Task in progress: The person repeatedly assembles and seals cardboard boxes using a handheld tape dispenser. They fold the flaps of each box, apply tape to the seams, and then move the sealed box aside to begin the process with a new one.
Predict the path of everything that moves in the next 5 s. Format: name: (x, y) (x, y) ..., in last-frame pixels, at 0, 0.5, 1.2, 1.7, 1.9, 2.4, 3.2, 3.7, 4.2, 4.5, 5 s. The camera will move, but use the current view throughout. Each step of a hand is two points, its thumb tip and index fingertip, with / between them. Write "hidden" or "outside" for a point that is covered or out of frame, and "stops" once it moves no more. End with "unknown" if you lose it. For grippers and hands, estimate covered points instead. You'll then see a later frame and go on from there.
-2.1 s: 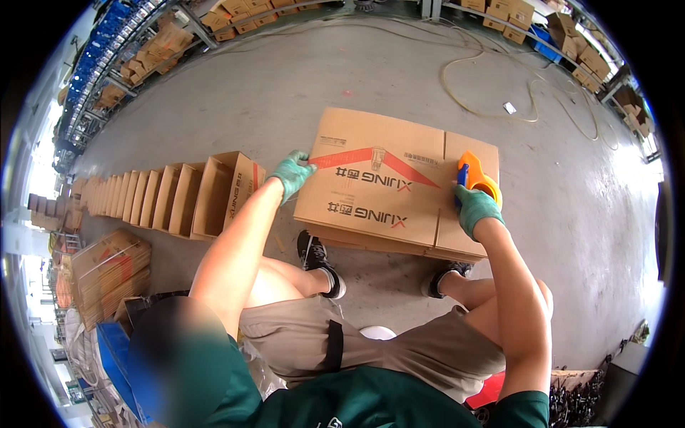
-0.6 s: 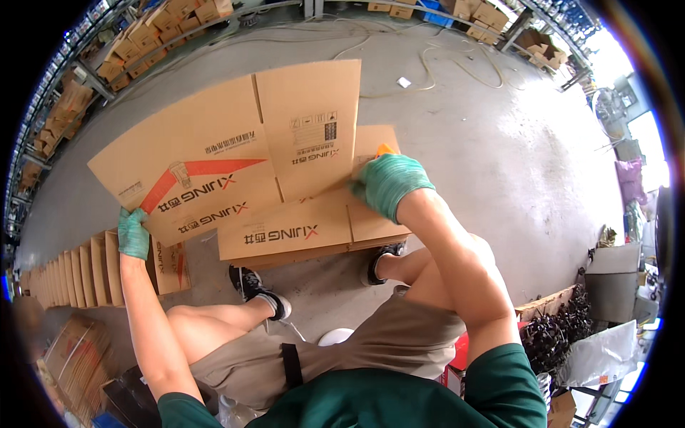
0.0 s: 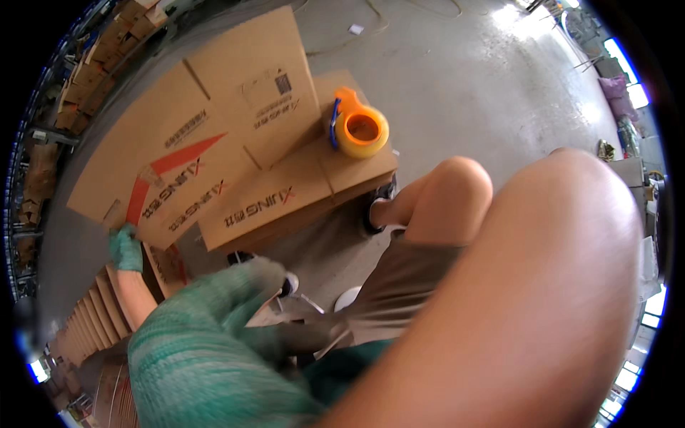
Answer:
orange and blue tape dispenser: (358, 124) (358, 124) (358, 124) (358, 124) (358, 124) (358, 124) (358, 124) (355, 108) (201, 45) (194, 90) (211, 80)
XIJING cardboard box: (203, 134) (198, 138) (162, 159) (120, 150) (139, 145) (180, 135) (166, 155) (198, 151) (197, 155) (185, 164) (110, 192)
left hand: (127, 226)/(123, 217) (127, 222)/(126, 218) (141, 223)/(135, 213) (141, 229)/(132, 211) (157, 224)/(150, 202) (131, 190)/(120, 182) (130, 183)/(127, 165) (134, 184)/(128, 165) (136, 185)/(131, 167) (129, 191)/(120, 174) (166, 120)/(201, 116)
right hand: (333, 358)/(295, 356) (311, 370)/(268, 372) (264, 70)/(228, 34) (252, 63)/(220, 60) (247, 95)/(197, 82) (262, 20)/(269, 9) (263, 97)/(249, 77) (337, 126)/(344, 113) (251, 0)/(229, 15) (211, 50)/(226, 63) (230, 37)/(244, 59)

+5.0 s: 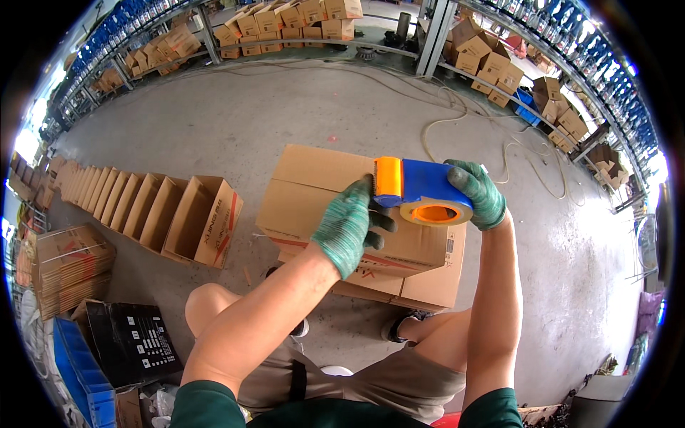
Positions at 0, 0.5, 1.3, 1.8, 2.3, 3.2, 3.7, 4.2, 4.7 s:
orange and blue tape dispenser: (424, 190) (407, 190) (400, 191) (528, 232) (471, 231) (453, 242) (429, 257) stops
XIJING cardboard box: (337, 205) (337, 205) (340, 214) (373, 209) (391, 206) (381, 204) (395, 212) (398, 169) (216, 183)
left hand: (367, 174)/(386, 192) (237, 160)/(248, 163) (296, 160)/(306, 156) (302, 172)/(305, 158) (395, 224)/(414, 201) (452, 224)/(452, 214) (309, 178)/(275, 143) (197, 132)/(242, 150) (169, 237)/(174, 233)
right hand: (451, 173)/(438, 183) (428, 185)/(429, 187) (416, 182)/(419, 184) (538, 228)/(540, 216) (463, 235)/(459, 219) (434, 249)/(433, 231) (430, 229)/(436, 218) (438, 238)/(448, 186) (413, 213)/(414, 171)

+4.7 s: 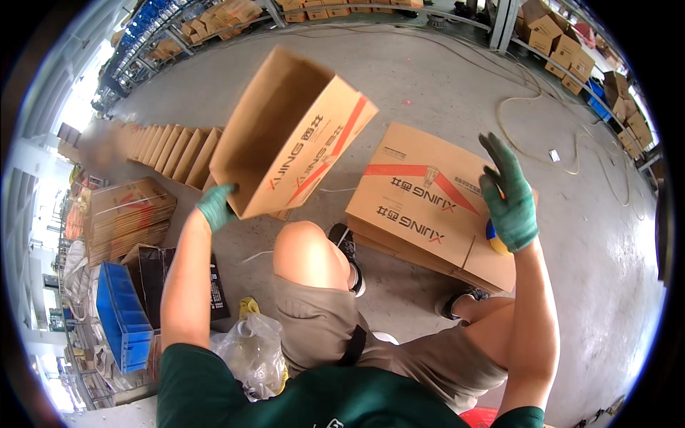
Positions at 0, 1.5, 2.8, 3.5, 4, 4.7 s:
orange and blue tape dispenser: (496, 235) (500, 208) (521, 203) (531, 238) stops
XIJING cardboard box: (289, 134) (285, 161) (271, 154) stops
XIJING cardboard box: (439, 203) (439, 203) (435, 181) (426, 139) (421, 127) (450, 150)
left hand: (236, 184)/(242, 181) (299, 201)/(297, 191) (348, 135)/(346, 125) (306, 135)/(311, 118) (316, 139)/(319, 117) (367, 118)/(360, 109)
right hand: (489, 179)/(493, 135) (499, 229)/(489, 210) (499, 212)/(503, 212) (515, 162)/(521, 114) (525, 166)/(523, 139) (534, 149)/(527, 136)

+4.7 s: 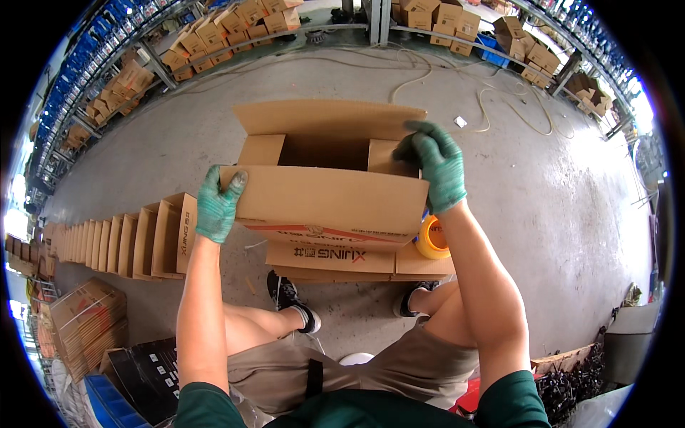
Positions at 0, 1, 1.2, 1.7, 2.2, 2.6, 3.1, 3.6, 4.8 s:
orange and blue tape dispenser: (433, 235) (433, 235) (433, 235) (442, 189) (396, 170) (370, 173) (374, 171) (347, 178) (496, 182)
XIJING cardboard box: (330, 177) (330, 194) (329, 196) (334, 195) (329, 198) (323, 203) (323, 203) (323, 203) (337, 197)
left hand: (244, 176)/(238, 166) (249, 176)/(253, 159) (248, 180)/(250, 163) (252, 181)/(253, 163) (250, 183)/(250, 165) (289, 160)/(321, 175) (326, 157)/(341, 159) (218, 185)/(226, 185) (270, 181)/(275, 166)
right hand: (417, 139)/(406, 128) (401, 174)/(392, 157) (432, 176)/(423, 165) (449, 185)/(442, 175) (403, 127)/(389, 134) (413, 130)/(408, 150) (407, 139)/(399, 149) (381, 158)/(394, 156) (502, 177)/(504, 163)

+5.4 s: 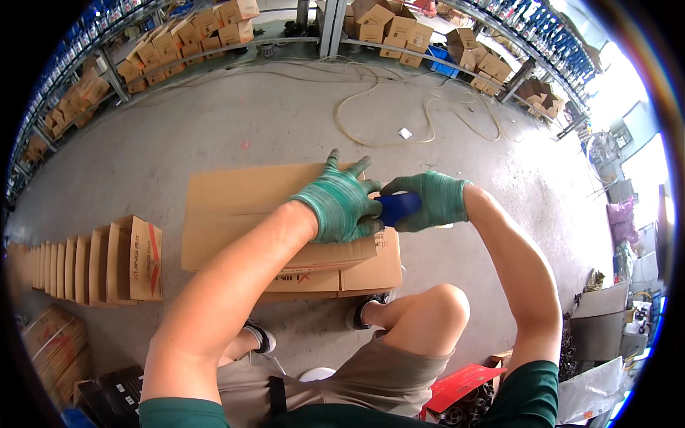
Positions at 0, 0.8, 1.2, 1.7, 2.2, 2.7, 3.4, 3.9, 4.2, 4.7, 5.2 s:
orange and blue tape dispenser: (398, 208) (402, 241) (388, 218) (366, 223) (366, 223) (366, 223) (356, 221) (367, 219) (373, 213) (375, 214) (376, 209)
XIJING cardboard box: (276, 217) (281, 216) (286, 218) (281, 225) (229, 223) (141, 234) (149, 263) (159, 262) stops
XIJING cardboard box: (337, 276) (337, 276) (337, 276) (337, 276) (337, 276) (337, 276) (337, 276) (337, 276) (291, 243) (300, 240) (290, 237)
left hand: (370, 225)/(378, 211) (379, 223)/(368, 219) (350, 202)/(355, 179) (209, 201)/(182, 187) (105, 205)/(143, 205) (116, 282)/(122, 281) (184, 301)/(174, 287) (183, 273)/(187, 269) (222, 236)/(222, 230) (225, 235)/(223, 232) (210, 218)/(208, 215)
right hand: (403, 228)/(388, 199) (401, 265)/(391, 250) (365, 232)/(366, 224) (352, 224)/(353, 211) (358, 237)/(344, 175) (334, 210)/(309, 172) (361, 246)/(348, 229) (365, 245)/(361, 213) (367, 240)/(362, 229) (356, 232)/(366, 234) (363, 225)/(364, 221)

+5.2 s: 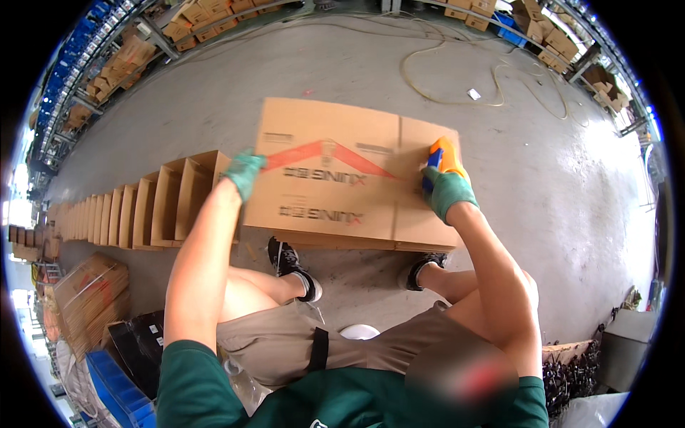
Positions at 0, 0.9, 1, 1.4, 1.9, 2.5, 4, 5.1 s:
orange and blue tape dispenser: (445, 165) (437, 204) (437, 204) (437, 204) (437, 204) (437, 204) (384, 111) (386, 114)
XIJING cardboard box: (353, 173) (296, 140) (293, 137) (305, 127) (326, 137) (331, 158) stops
left hand: (265, 159)/(264, 156) (208, 168)/(209, 152) (210, 168)/(211, 152) (240, 171)/(237, 146) (242, 138)/(237, 124) (243, 124)/(246, 105) (249, 130)/(249, 112) (219, 124)/(229, 126)
right hand: (429, 181)/(431, 176) (414, 119)/(399, 78) (421, 118)/(402, 88) (412, 130)/(379, 106) (431, 79)/(423, 68) (416, 120)/(406, 104) (406, 80)/(397, 91) (398, 99)/(401, 104)

